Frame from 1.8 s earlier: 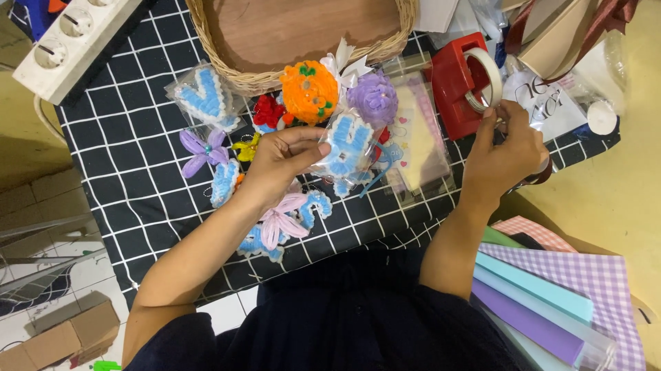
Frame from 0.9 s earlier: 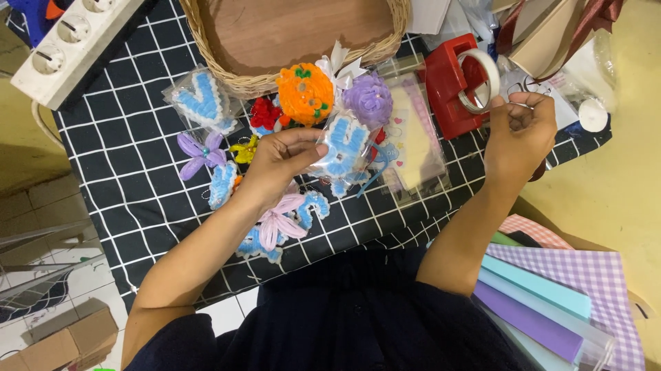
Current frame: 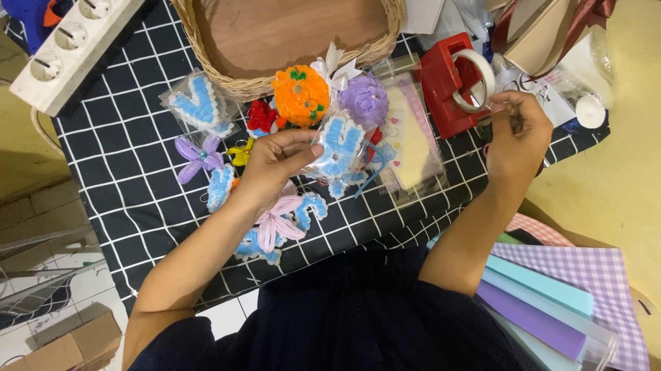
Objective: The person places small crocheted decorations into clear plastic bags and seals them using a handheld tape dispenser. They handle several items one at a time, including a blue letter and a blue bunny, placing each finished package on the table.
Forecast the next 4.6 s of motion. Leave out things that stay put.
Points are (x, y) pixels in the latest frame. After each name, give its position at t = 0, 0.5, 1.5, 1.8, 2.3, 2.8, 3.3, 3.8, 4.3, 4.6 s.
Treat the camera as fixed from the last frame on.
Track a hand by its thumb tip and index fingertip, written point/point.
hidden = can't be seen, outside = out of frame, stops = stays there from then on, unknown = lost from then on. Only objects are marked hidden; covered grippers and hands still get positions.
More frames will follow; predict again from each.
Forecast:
bagged blue letter A: (339, 147) (338, 146) (341, 148) (343, 149) (341, 149) (342, 149) (342, 152) (347, 160) stops
left hand: (319, 152)/(321, 135) (318, 153)/(320, 134) (320, 155)/(322, 136) (323, 154)/(323, 135) (321, 153)/(321, 135) (321, 152)/(321, 134) (321, 154)/(322, 136) (323, 163)/(327, 144) stops
right hand: (502, 102)/(490, 99) (498, 115)/(489, 105) (490, 112)/(503, 127) (511, 113)/(504, 127) (491, 120)/(497, 121) (484, 114)/(500, 115) (481, 127)/(497, 120) (484, 125)/(497, 109) (489, 121)/(498, 108) (499, 129)/(511, 104)

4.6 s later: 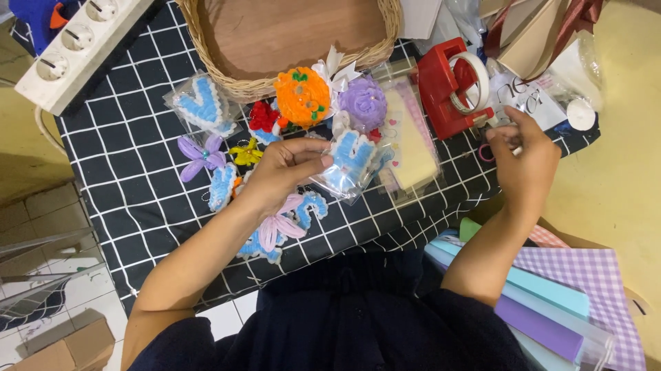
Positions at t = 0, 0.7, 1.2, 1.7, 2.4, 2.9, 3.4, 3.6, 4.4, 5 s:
bagged blue letter A: (349, 161) (345, 157) (341, 158) (338, 167) (334, 163) (334, 160) (267, 109) (198, 101) (205, 100) (205, 100)
left hand: (328, 165)/(331, 145) (329, 161)/(333, 144) (325, 161)/(330, 147) (330, 161)/(336, 149) (318, 143)/(325, 138) (300, 132)/(326, 137) (241, 125)/(247, 115) (166, 111)/(163, 81) (187, 121)/(166, 85) (214, 124)/(226, 100)
right hand: (493, 132)/(505, 109) (366, 166)/(356, 155) (355, 164)/(350, 118) (340, 168)/(352, 110) (367, 157)/(376, 127) (357, 158)/(357, 154) (355, 160)/(353, 141) (397, 153)/(400, 135) (436, 153)/(439, 142) (447, 165)/(454, 158)

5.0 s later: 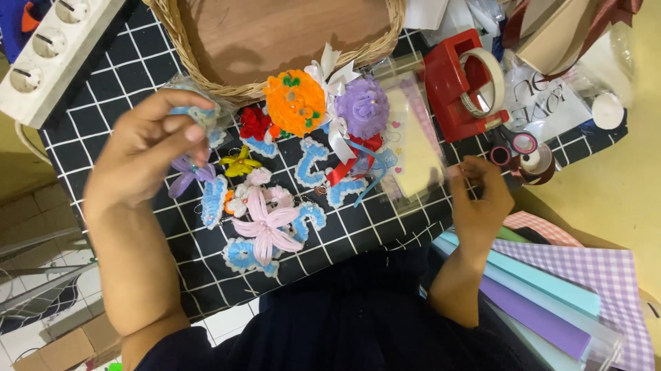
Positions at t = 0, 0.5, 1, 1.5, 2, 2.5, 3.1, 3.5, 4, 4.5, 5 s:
blue letter T: (345, 190) (345, 190) (345, 190) (345, 190) (345, 190) (343, 189) (368, 179) (402, 158) (403, 153) (391, 151) (361, 155)
clear plastic bag: (413, 139) (415, 142) (414, 141) (401, 128) (346, 148) (270, 126) (279, 152) (297, 176) (306, 187) (305, 189) (310, 202)
left hand: (198, 136)/(210, 108) (246, 131)/(255, 115) (249, 130)/(258, 115) (251, 130)/(263, 116) (302, 172)/(309, 133) (260, 126)/(260, 103) (287, 140)/(287, 137) (307, 159)/(316, 139) (319, 172)/(320, 161) (316, 163)/(323, 165) (326, 175)/(333, 168)
right hand: (458, 168)/(466, 160) (438, 170)/(461, 158) (452, 157)/(464, 145) (432, 136)/(441, 124) (358, 181)/(358, 167) (344, 193)/(352, 173) (364, 192)/(376, 159) (398, 164)/(403, 148) (403, 161)/(408, 160) (384, 165)/(407, 141) (372, 156)/(374, 124)

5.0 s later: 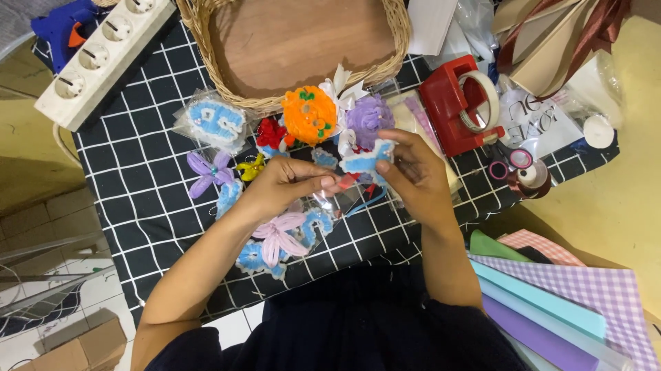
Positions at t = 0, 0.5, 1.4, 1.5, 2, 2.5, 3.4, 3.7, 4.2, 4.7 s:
blue letter T: (370, 162) (371, 162) (373, 161) (369, 159) (361, 165) (356, 175) (344, 178) stops
left hand: (337, 180)/(343, 174) (338, 180)/(345, 178) (334, 185)/(345, 186) (335, 187)/(345, 189) (336, 187)/(344, 192) (342, 193)/(349, 193) (338, 182)/(345, 174) (338, 187)/(343, 178) (333, 182)/(337, 177) (338, 185)/(340, 176)
right hand: (379, 163)/(382, 134) (379, 160)/(374, 131) (386, 161)/(379, 131) (380, 158)/(375, 126) (370, 162)/(362, 130) (364, 174)/(349, 146) (360, 177)/(356, 169) (360, 170)/(357, 157) (362, 182)/(353, 170) (359, 185)/(355, 173)

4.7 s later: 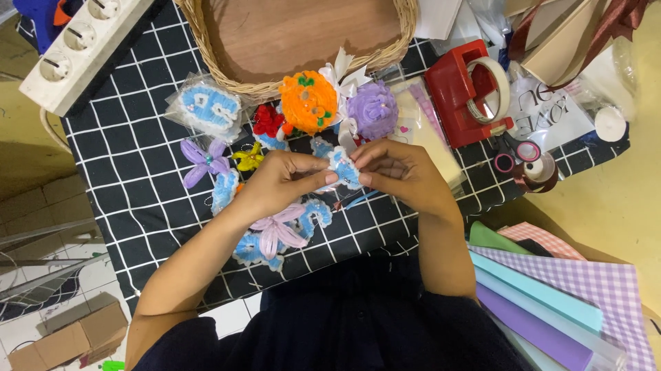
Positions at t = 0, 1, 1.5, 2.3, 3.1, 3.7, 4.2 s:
blue letter T: (344, 170) (344, 173) (344, 183) (341, 175) (340, 178) (332, 197) (333, 197)
clear plastic bag: (329, 197) (328, 200) (329, 204) (329, 202) (329, 204) (330, 200) (335, 184)
left hand: (338, 177)/(340, 167) (339, 174)/(344, 168) (344, 186)/(348, 176) (341, 186)/(348, 161) (341, 192)/(350, 170) (338, 171)/(353, 160) (335, 170)/(345, 133)
right hand: (359, 177)/(355, 164) (359, 175)/(355, 162) (357, 182)/(347, 176) (356, 180)/(355, 176) (354, 183)/(352, 174) (350, 190)/(341, 179) (357, 178)/(352, 175)

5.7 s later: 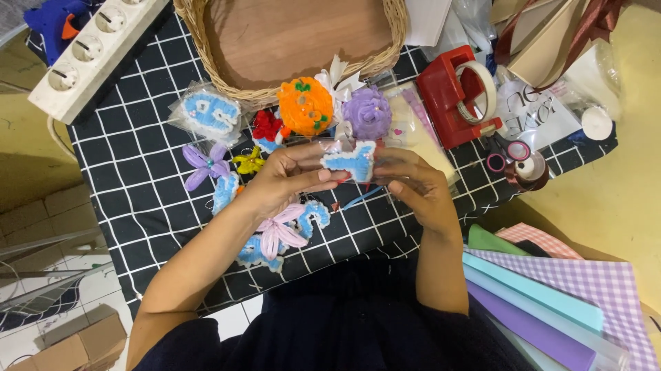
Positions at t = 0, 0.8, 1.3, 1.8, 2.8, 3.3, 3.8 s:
blue letter T: (352, 162) (340, 171) (337, 173) (333, 170) (342, 184) (339, 178) (342, 184)
clear plastic bag: (364, 163) (364, 172) (360, 174) (359, 172) (348, 165) stops
left hand: (328, 177)/(337, 145) (336, 184)/(342, 153) (339, 187)/(345, 157) (336, 184)/(342, 154) (325, 157)/(333, 151) (327, 155)/(332, 151) (324, 152)/(327, 149)
right hand: (387, 182)/(377, 169) (381, 199)/(365, 177) (374, 210)/(358, 187) (377, 199)/(362, 186) (358, 160)/(378, 117) (363, 161)/(373, 141) (369, 156)/(365, 153)

